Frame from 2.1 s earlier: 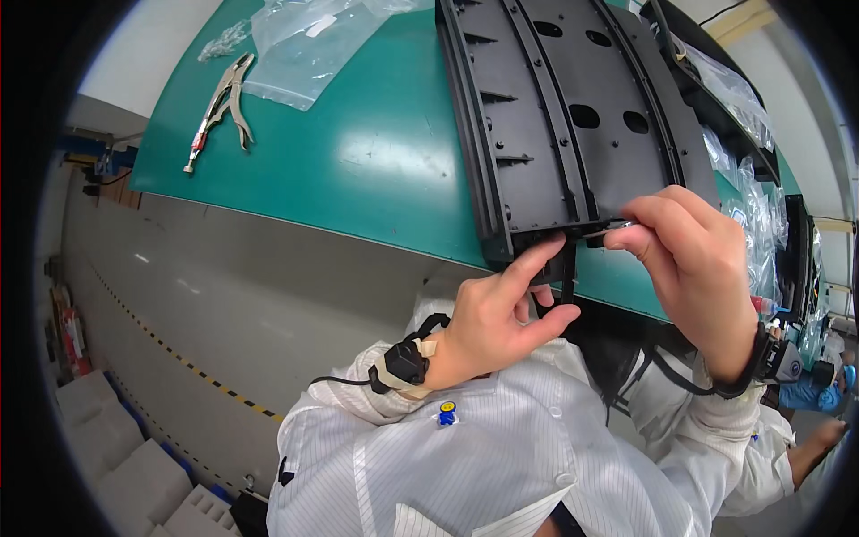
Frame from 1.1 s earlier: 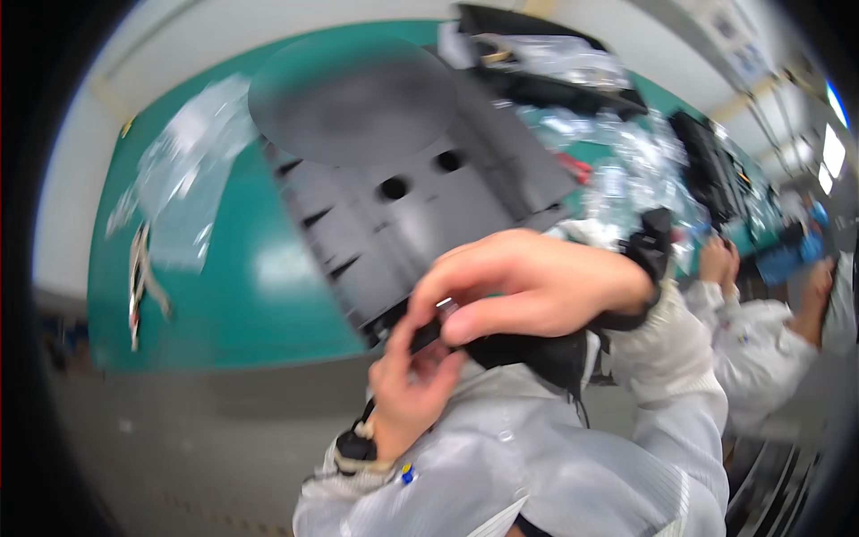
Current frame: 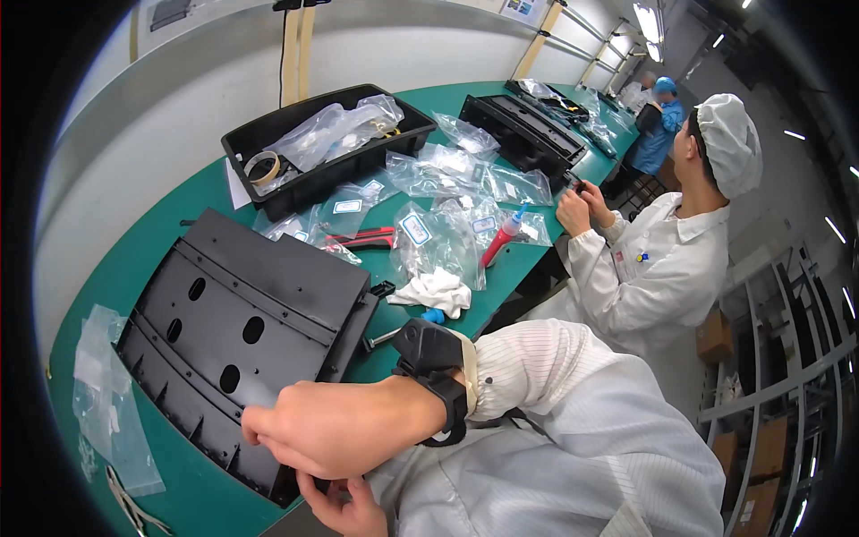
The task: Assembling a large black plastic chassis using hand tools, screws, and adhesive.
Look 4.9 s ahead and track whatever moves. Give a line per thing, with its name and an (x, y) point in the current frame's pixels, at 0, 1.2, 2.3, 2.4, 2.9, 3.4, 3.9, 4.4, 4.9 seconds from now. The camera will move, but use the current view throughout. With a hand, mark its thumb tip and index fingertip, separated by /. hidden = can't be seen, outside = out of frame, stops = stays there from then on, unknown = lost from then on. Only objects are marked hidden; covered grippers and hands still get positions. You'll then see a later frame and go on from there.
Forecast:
right hand: (278, 450)/(272, 439) (307, 461)/(334, 446) (291, 484)/(324, 451) (281, 477)/(320, 450) (290, 456)/(291, 445) (327, 465)/(322, 448) (309, 464)/(331, 444) (310, 483)/(308, 480) (329, 490)/(320, 478)

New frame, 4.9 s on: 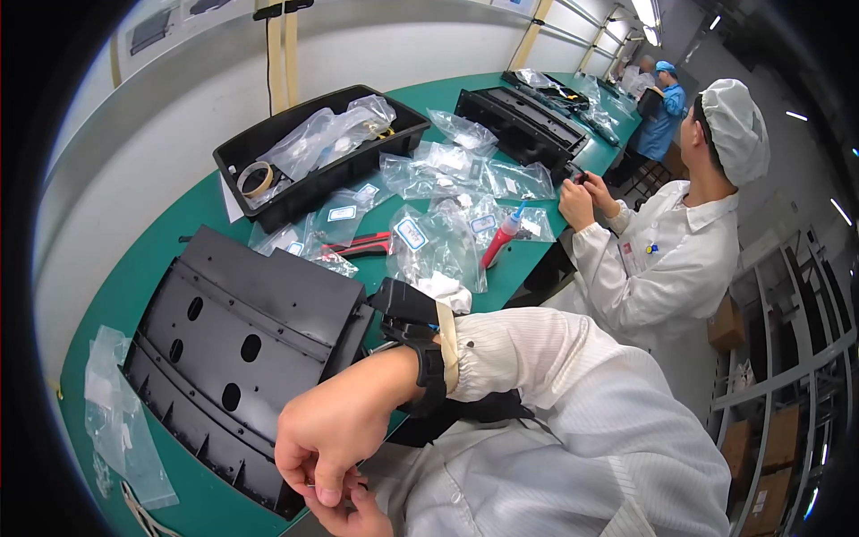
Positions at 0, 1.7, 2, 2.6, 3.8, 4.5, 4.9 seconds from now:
large black plastic chassis: (242, 354) (243, 355) (242, 354) (242, 353) (243, 381) (246, 376) (248, 374)
small silver hex key: (311, 486) (287, 479) (287, 474) (289, 481) (321, 445) (324, 445) (334, 445)
left hand: (354, 483)/(309, 468) (349, 485)/(299, 469) (351, 482)/(298, 469) (347, 487)/(296, 468) (386, 472)/(317, 453) (390, 472)/(361, 483) (389, 476)/(388, 476)
right hand: (332, 503)/(324, 490) (308, 493)/(327, 465) (306, 481)/(329, 462) (323, 481)/(311, 472) (355, 430)/(318, 432) (363, 442)/(322, 442) (359, 446)/(347, 442)

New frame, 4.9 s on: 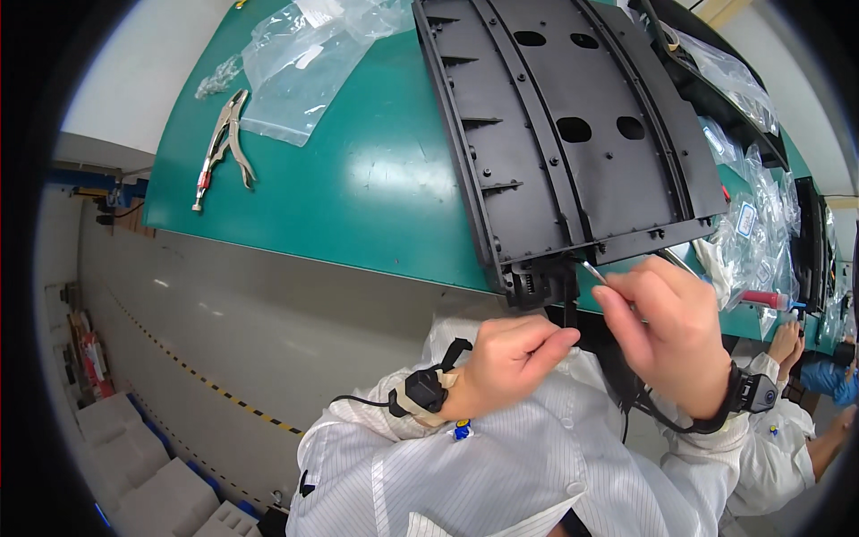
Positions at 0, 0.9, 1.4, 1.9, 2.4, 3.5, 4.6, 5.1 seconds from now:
small silver hex key: (595, 274) (591, 287) (598, 265) (597, 265) (588, 267) (573, 259) (586, 272) (599, 283)
left hand: (568, 341)/(559, 337) (568, 316)/(584, 339) (571, 316)/(582, 331) (570, 319)/(577, 339) (570, 320)/(578, 338) (499, 288)/(519, 305) (499, 290)/(538, 304) (504, 291)/(543, 308)
right hand: (610, 301)/(617, 288) (593, 318)/(613, 328) (612, 281)/(619, 264) (628, 293)/(621, 253) (621, 303)/(613, 258) (572, 276)/(613, 287) (598, 294)/(628, 320) (560, 349)/(617, 303)

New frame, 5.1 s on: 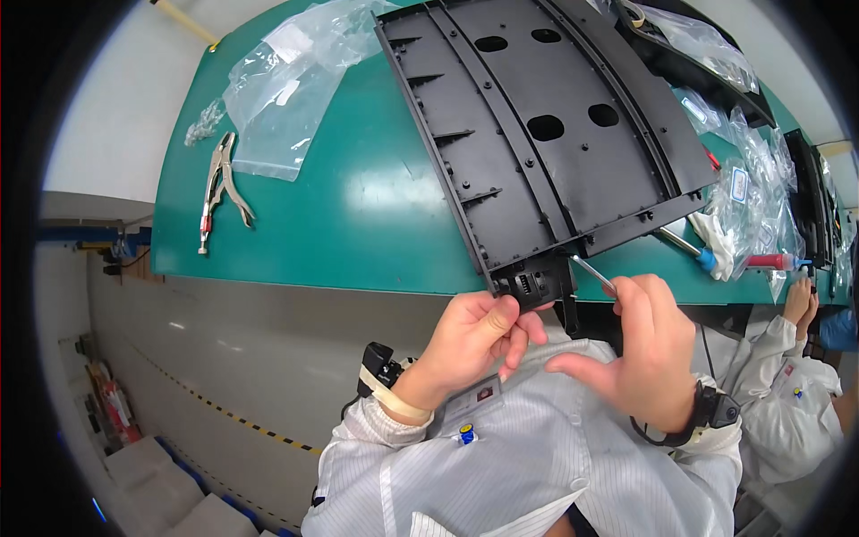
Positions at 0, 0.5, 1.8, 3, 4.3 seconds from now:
large black plastic chassis: (538, 133) (540, 133) (532, 133) (541, 132) (598, 123)
small silver hex key: (595, 274) (597, 276) (589, 275) (584, 265) (677, 238)
left hand: (504, 295)/(546, 305) (509, 295)/(547, 308) (499, 317)/(483, 267) (510, 336)/(505, 265) (622, 301)/(613, 257)
right hand: (566, 343)/(615, 291) (570, 342)/(612, 294) (621, 298)/(614, 327) (597, 283)/(610, 278) (672, 248)/(695, 270)

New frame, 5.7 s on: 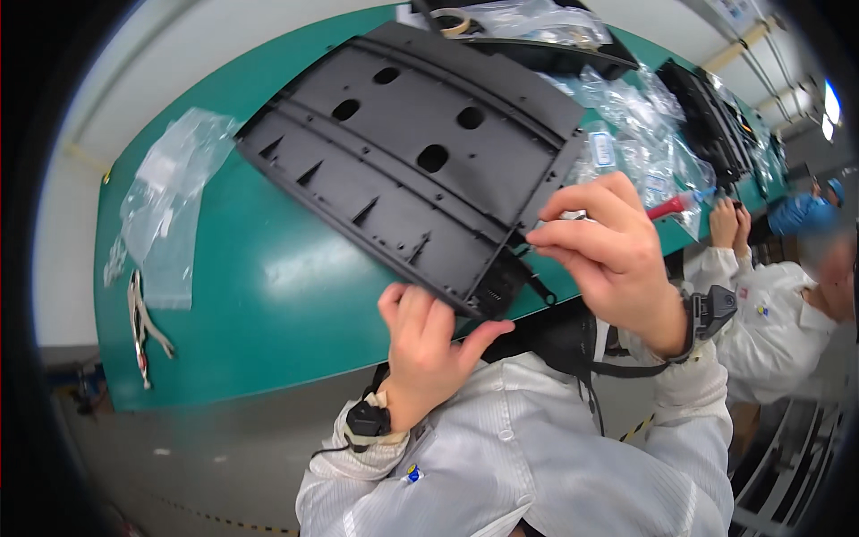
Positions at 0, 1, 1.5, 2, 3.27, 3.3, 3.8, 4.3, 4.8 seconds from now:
large black plastic chassis: (416, 164) (415, 168) (410, 166) (410, 165) (409, 161) (409, 161) (409, 149) (405, 148) (366, 175)
small silver hex key: (534, 234) (525, 235) (521, 235) (527, 234) (521, 239) (519, 238) (501, 238) (478, 243) (465, 329)
left hand: (501, 325)/(465, 290) (504, 332)/(467, 290) (504, 327)/(464, 294) (504, 328)/(462, 296) (497, 324)/(464, 295) (495, 325)/(460, 295) (477, 315)/(450, 274) (445, 322)/(412, 281) (378, 356)/(325, 308)
right hand: (559, 249)/(549, 237) (544, 251)/(529, 232) (554, 226)/(535, 214) (535, 251)/(540, 211) (538, 242)/(560, 225) (531, 247)/(554, 228) (535, 237)/(528, 225) (514, 244)/(509, 233) (513, 323)/(500, 302)

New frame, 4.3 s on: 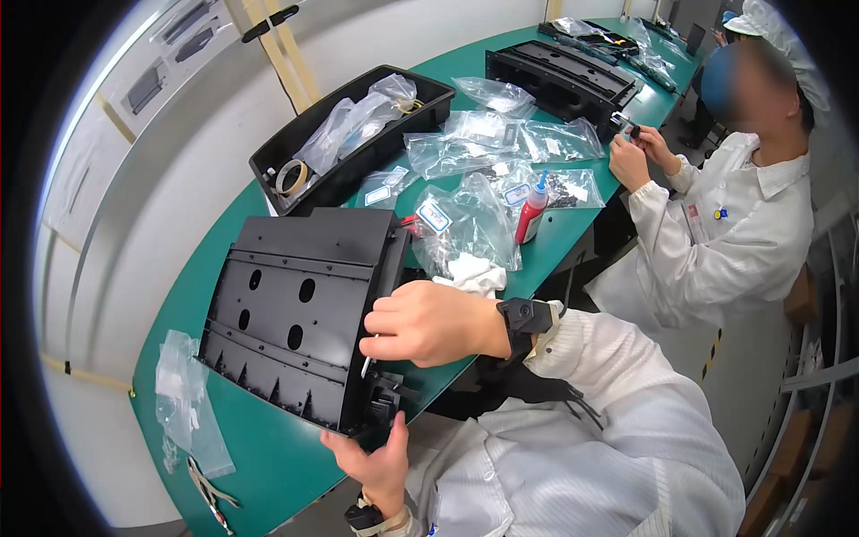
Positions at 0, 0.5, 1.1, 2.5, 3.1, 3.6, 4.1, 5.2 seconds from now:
large black plastic chassis: (301, 315) (292, 343) (294, 347) (297, 333) (300, 327) (298, 330) (299, 327) (275, 356)
small silver hex key: (365, 365) (368, 433) (435, 334) hidden (612, 230) (627, 215) hidden hidden
left hand: (397, 418)/(349, 404) (363, 460)/(312, 441) (361, 461)/(306, 443) (432, 459)/(434, 444) (397, 436)/(418, 431) (390, 432)/(410, 432) (388, 432)/(406, 430) (326, 483)/(344, 485)
right hand: (397, 348)/(383, 346) (411, 412)/(379, 407) (463, 331)/(455, 326) (563, 255)/(562, 244) (624, 241)/(624, 236) (637, 232)/(635, 220) (560, 273)/(552, 260) (515, 311)/(505, 305)

